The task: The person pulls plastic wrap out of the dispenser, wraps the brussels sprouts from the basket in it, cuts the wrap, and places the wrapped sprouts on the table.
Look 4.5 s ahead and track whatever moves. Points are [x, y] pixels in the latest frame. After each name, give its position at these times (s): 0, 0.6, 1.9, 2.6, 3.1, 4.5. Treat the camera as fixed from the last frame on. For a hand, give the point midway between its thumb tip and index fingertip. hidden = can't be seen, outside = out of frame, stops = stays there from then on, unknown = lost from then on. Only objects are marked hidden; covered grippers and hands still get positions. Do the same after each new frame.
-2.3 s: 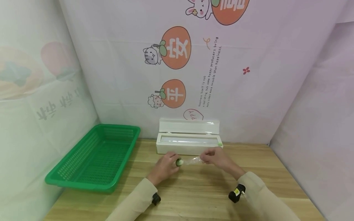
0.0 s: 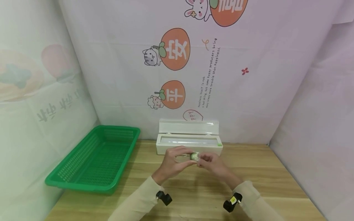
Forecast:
brussels sprout in plastic wrap: [195, 157] [199, 156] [193, 165] [195, 168] [195, 168] [196, 159]
left hand: [199, 158] [203, 157] [192, 168] [194, 178] [197, 175] [198, 162]
right hand: [200, 160] [192, 161] [195, 167] [199, 169] [199, 169] [200, 160]

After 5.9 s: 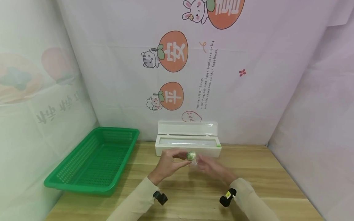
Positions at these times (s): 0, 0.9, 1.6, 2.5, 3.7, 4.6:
brussels sprout in plastic wrap: [191, 157] [183, 160] [182, 163] [185, 164] [195, 165] [228, 165]
left hand: [194, 158] [184, 162] [184, 164] [189, 165] [199, 166] [231, 166]
right hand: [199, 157] [199, 157] [190, 161] [192, 161] [200, 166] [233, 166]

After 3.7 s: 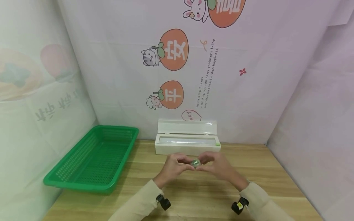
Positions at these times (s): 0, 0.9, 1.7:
brussels sprout in plastic wrap: [195, 164] [228, 164] [232, 169]
left hand: [199, 165] [231, 165] [234, 172]
right hand: [200, 165] [233, 165] [237, 171]

